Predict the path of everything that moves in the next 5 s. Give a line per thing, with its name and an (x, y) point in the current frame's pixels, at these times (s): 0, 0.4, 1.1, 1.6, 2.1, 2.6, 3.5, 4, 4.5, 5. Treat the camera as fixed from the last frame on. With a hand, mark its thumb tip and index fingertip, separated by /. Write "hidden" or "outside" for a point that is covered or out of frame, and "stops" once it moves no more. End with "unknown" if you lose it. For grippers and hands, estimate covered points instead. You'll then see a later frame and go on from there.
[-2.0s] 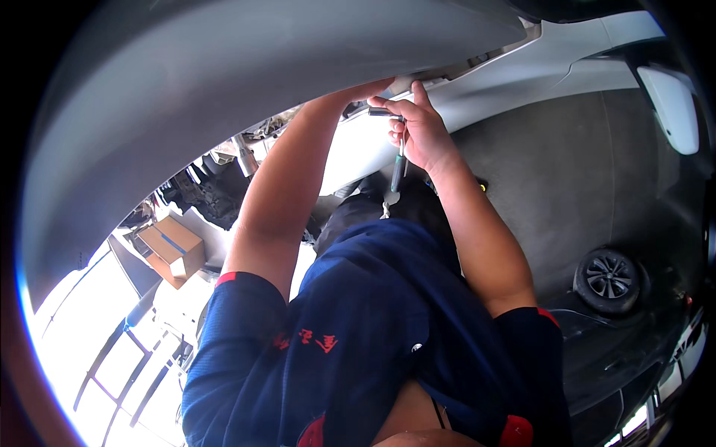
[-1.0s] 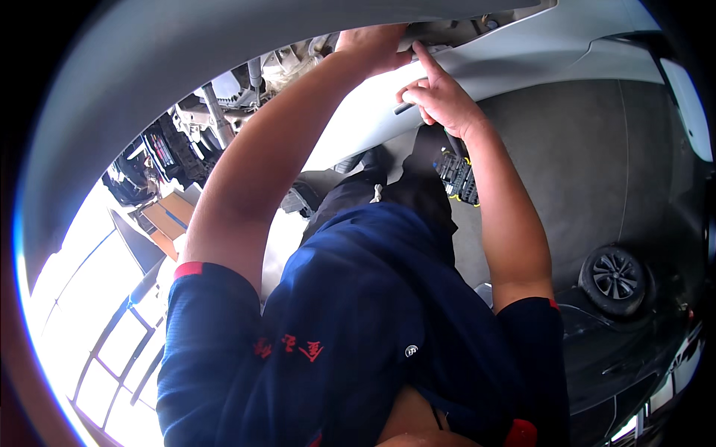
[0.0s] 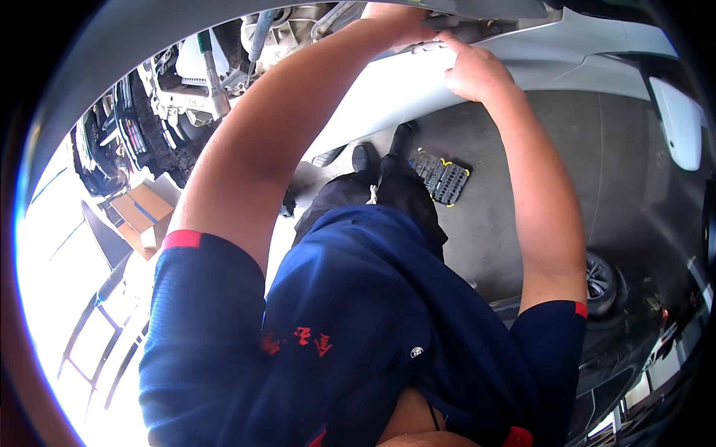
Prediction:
ratchet wrench with green and black handle: (488, 94) (461, 83) (475, 72) (474, 73) (473, 74) (490, 74) (435, 74) hidden hidden hidden
left hand: (431, 37)/(426, 10) (436, 34)/(432, 10) (439, 32)/(434, 11) (440, 31)/(435, 12) (434, 32)/(436, 13) (430, 35)/(439, 29) (429, 70)/(431, 73) (462, 85)/(453, 99) (468, 91)/(465, 102) (458, 81)/(467, 88)
right hand: (459, 68)/(447, 31) (457, 67)/(449, 34) (448, 38)/(453, 27) (457, 35)/(452, 27) (443, 41)/(452, 47) (455, 36)/(454, 33) (439, 27)/(445, 17) (445, 36)/(448, 38) (431, 13)/(433, 14) (421, 8)/(420, 3)

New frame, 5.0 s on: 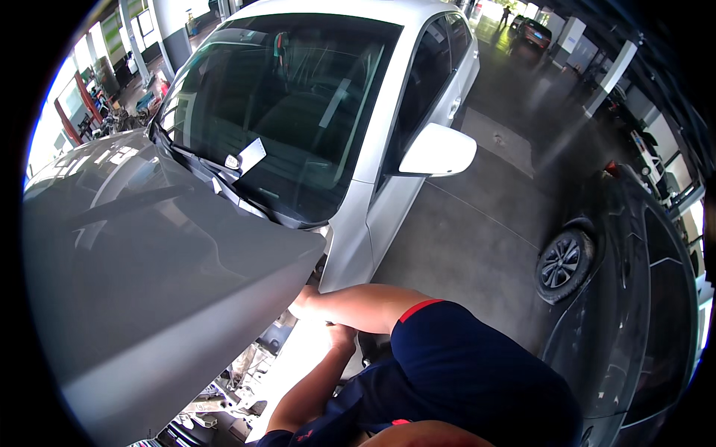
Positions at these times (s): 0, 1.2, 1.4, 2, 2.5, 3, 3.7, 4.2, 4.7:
ratchet wrench with green and black handle: hidden hidden hidden hidden (321, 314) (314, 309) (305, 301) (315, 283) hidden
left hand: (336, 309)/(344, 307) (348, 294)/(350, 289) (331, 328)/(335, 336) (308, 320)/(313, 318) (297, 310)/(301, 300) (297, 315)/(301, 307) (309, 318)/(301, 305) (313, 316)/(305, 301) (313, 315)/(304, 298)
right hand: (282, 290)/(280, 285) (279, 300)/(279, 299) (300, 313)/(299, 311) (294, 311)/(292, 305) (293, 302)/(293, 293) (288, 289)/(286, 288) (305, 305)/(302, 294) (294, 296)/(294, 288) (301, 303)/(302, 294)

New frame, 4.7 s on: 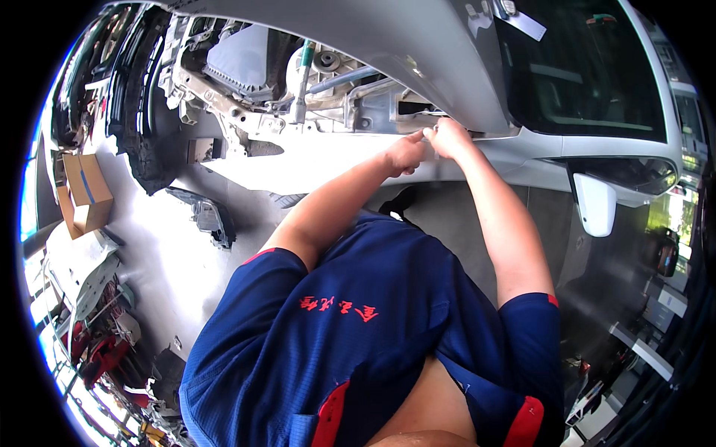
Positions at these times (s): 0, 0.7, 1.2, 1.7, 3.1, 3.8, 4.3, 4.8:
right hand: (433, 131)/(440, 128) (433, 133)/(443, 128) (432, 129)/(437, 131) (434, 128)/(434, 131) (427, 122)/(435, 138) (430, 125)/(435, 129) (435, 119)/(439, 122) (443, 106)/(442, 111)

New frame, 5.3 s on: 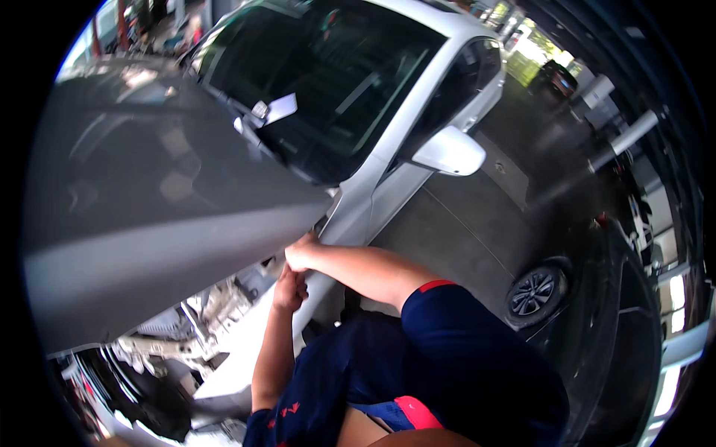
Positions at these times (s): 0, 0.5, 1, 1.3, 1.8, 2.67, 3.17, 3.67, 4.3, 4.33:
left hand: (298, 271)/(298, 260) (302, 266)/(302, 259) (304, 256)/(305, 262) (300, 261)/(300, 262) (301, 261)/(302, 264) (303, 266)/(304, 260) (306, 262)/(307, 257) (300, 273)/(299, 263) (297, 258)/(299, 271) (297, 259)/(299, 271)
right hand: (290, 246)/(290, 239) (298, 251)/(297, 249) (292, 243)/(292, 238) (289, 233)/(289, 231) (285, 235)/(287, 232) (291, 243)/(291, 244) (300, 247)/(300, 241) (298, 260)/(300, 258) (291, 249)/(291, 246) (290, 246)/(290, 243)

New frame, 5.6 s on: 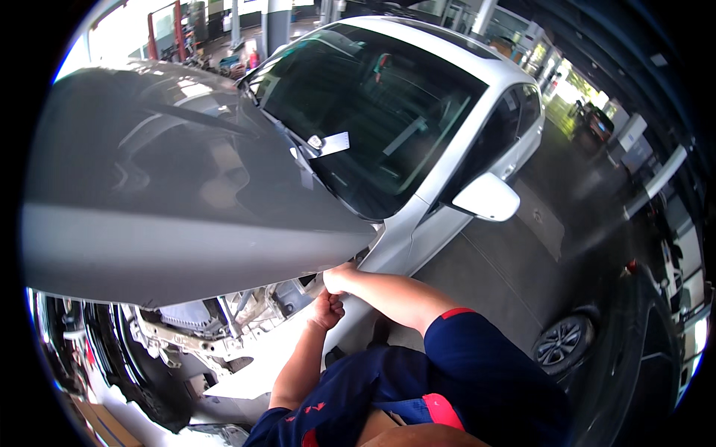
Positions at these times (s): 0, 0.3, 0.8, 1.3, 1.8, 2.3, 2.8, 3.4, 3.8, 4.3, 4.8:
right hand: (327, 271)/(328, 272) (327, 279)/(328, 277) (321, 277)/(325, 274) (327, 284)/(326, 277) (324, 284)/(326, 282) (322, 272)/(325, 272) (319, 278)/(324, 279) (316, 281)/(319, 283) (315, 283)/(318, 284) (321, 277)/(324, 279) (323, 278)/(325, 279)

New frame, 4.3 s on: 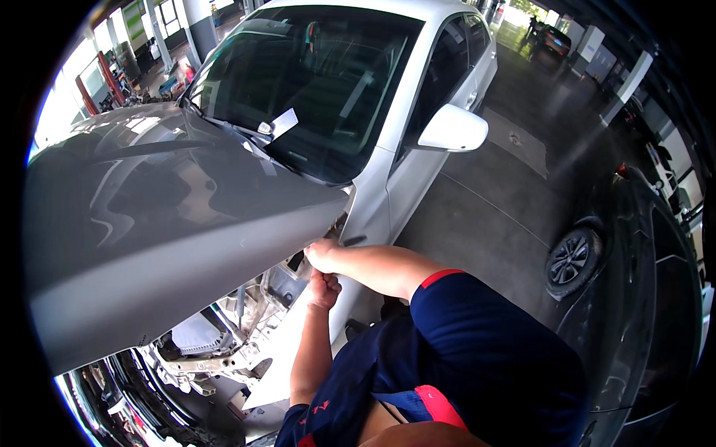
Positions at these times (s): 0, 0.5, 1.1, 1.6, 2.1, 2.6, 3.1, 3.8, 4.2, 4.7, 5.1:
ratchet wrench with green and black handle: (346, 242) (347, 242) (349, 242) (354, 250) (359, 260) (365, 272) (356, 270) (301, 409) (281, 384) (237, 370) (253, 379)
left hand: (320, 258)/(324, 267) (320, 257)/(324, 264) (321, 258)/(324, 264) (322, 260)/(324, 264) (321, 261)/(324, 265) (333, 279)/(337, 283) (323, 326)/(323, 320) (295, 424)/(295, 414) (286, 437)/(282, 429) (263, 437)/(264, 431) (251, 424)/(255, 420)
right hand: (314, 252)/(318, 252) (316, 252)/(319, 253) (318, 253)/(317, 250) (325, 255)/(316, 246) (328, 257)/(326, 253) (361, 273)/(354, 265) (351, 276)/(343, 274) (275, 398)/(267, 393) (250, 382)/(249, 378) (235, 371)/(230, 366) (239, 371)/(241, 365)

